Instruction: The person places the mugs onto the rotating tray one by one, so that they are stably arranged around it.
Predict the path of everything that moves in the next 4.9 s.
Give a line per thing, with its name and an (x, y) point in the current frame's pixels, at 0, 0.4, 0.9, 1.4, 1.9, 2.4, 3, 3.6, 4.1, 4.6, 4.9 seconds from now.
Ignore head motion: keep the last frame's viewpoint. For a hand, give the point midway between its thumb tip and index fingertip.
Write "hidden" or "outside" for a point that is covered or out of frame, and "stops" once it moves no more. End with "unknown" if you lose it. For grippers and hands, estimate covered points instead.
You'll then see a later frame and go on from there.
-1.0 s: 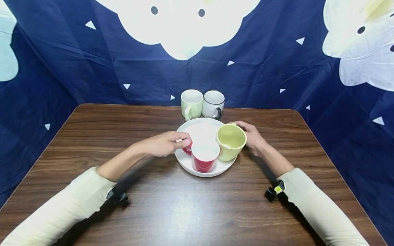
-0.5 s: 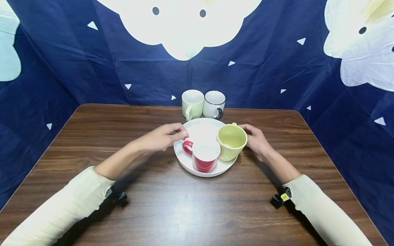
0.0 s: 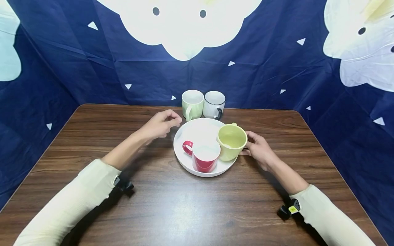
left hand: (175, 121) (178, 115) (183, 112) (185, 114) (182, 113) (178, 113) (175, 112) (174, 110) stops

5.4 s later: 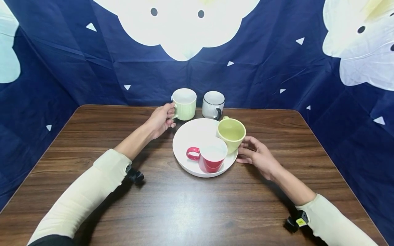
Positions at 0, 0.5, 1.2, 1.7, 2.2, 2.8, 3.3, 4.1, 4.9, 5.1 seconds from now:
red mug: (213, 155) (213, 155) (214, 155) (216, 154) (217, 154) (219, 153) stops
yellow-green mug: (231, 135) (231, 135) (231, 135) (231, 133) (230, 131) (229, 129) stops
pale green ribbed mug: (184, 104) (181, 105) (180, 106) (177, 107) (176, 113) (178, 120) (182, 128) (190, 139) (193, 145) (193, 145)
left hand: (166, 107) (161, 110) (159, 112) (155, 114) (152, 121) (152, 127) (156, 134) (166, 144) (172, 152) (176, 156)

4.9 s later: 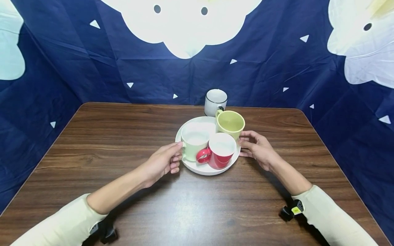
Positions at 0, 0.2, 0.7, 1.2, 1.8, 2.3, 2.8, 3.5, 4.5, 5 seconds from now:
yellow-green mug: (231, 125) (231, 125) (229, 123) (227, 121) (227, 122) (227, 122) (227, 122) (227, 122) (225, 121) (223, 119)
left hand: (175, 150) (178, 154) (187, 163) (193, 167) (190, 163) (181, 155) (171, 134) (176, 128) (174, 133) (173, 134)
right hand: (233, 140) (233, 139) (233, 138) (233, 135) (233, 136) (233, 134) (236, 124) (236, 117) (230, 113) (227, 111)

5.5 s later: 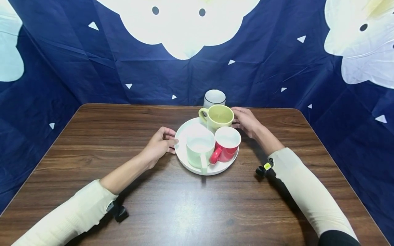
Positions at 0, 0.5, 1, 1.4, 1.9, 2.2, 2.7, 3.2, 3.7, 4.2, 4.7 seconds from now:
white mug with black rim: (215, 99) (215, 99) (215, 99) (215, 98) (216, 99) (218, 99) (219, 100) (222, 102) (226, 105) (232, 109) (237, 112)
left hand: (171, 137) (172, 140) (171, 141) (171, 141) (171, 141) (171, 142) (171, 143) (171, 145) (171, 146) stops
right hand: (222, 110) (219, 110) (216, 110) (216, 110) (219, 108) (220, 108) (223, 109) (230, 111) (234, 112) (241, 115) (246, 119)

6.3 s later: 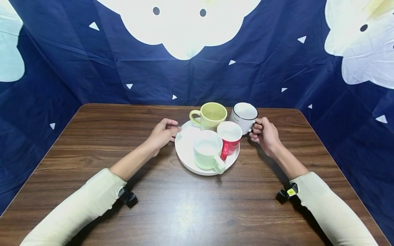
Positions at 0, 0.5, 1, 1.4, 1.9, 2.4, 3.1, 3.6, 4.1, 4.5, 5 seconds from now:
red mug: (229, 137) (229, 137) (229, 137) (229, 137) (229, 137) (229, 135) (228, 132) (227, 129) (225, 126) (223, 124) (221, 122)
yellow-green mug: (213, 116) (213, 116) (213, 116) (213, 116) (213, 116) (210, 116) (206, 118) (204, 118) (201, 119) (199, 120) (197, 121)
pale green ribbed mug: (207, 150) (207, 150) (207, 150) (207, 150) (208, 150) (209, 150) (213, 149) (215, 150) (217, 149) (219, 148) (220, 146)
white mug with black rim: (244, 118) (245, 118) (246, 119) (247, 120) (249, 123) (250, 124) (252, 125) (254, 126) (256, 129) (256, 131) (257, 134)
left hand: (174, 126) (175, 123) (179, 121) (182, 121) (183, 122) (181, 123) (177, 126) (175, 129) (173, 132) (172, 135) (171, 139)
right hand: (255, 125) (257, 126) (258, 127) (259, 128) (261, 130) (263, 132) (266, 134) (269, 135) (272, 137) (273, 139) (274, 143)

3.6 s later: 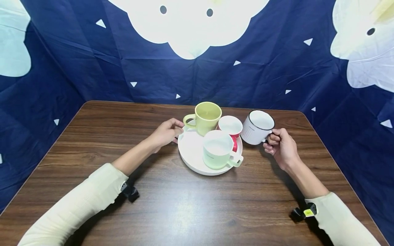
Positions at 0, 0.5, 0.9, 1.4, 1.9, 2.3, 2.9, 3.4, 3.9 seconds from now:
red mug: (230, 130) (228, 127) (227, 125) (225, 122) (223, 121) (222, 121) (219, 121) stops
yellow-green mug: (207, 118) (205, 119) (203, 120) (200, 121) (198, 121) (196, 122) (195, 124) stops
pale green ribbed mug: (218, 150) (220, 149) (222, 148) (223, 147) (224, 145) (226, 144) stops
white mug with black rim: (258, 127) (260, 130) (260, 132) (261, 135) (262, 138) (264, 139) (268, 143) (266, 148) (263, 153)
left hand: (178, 128) (176, 131) (175, 134) (174, 138) (174, 142) (174, 143) (175, 147) stops
right hand: (273, 136) (276, 138) (277, 141) (278, 144) (279, 147) (282, 148) (287, 153) (287, 157) (285, 160)

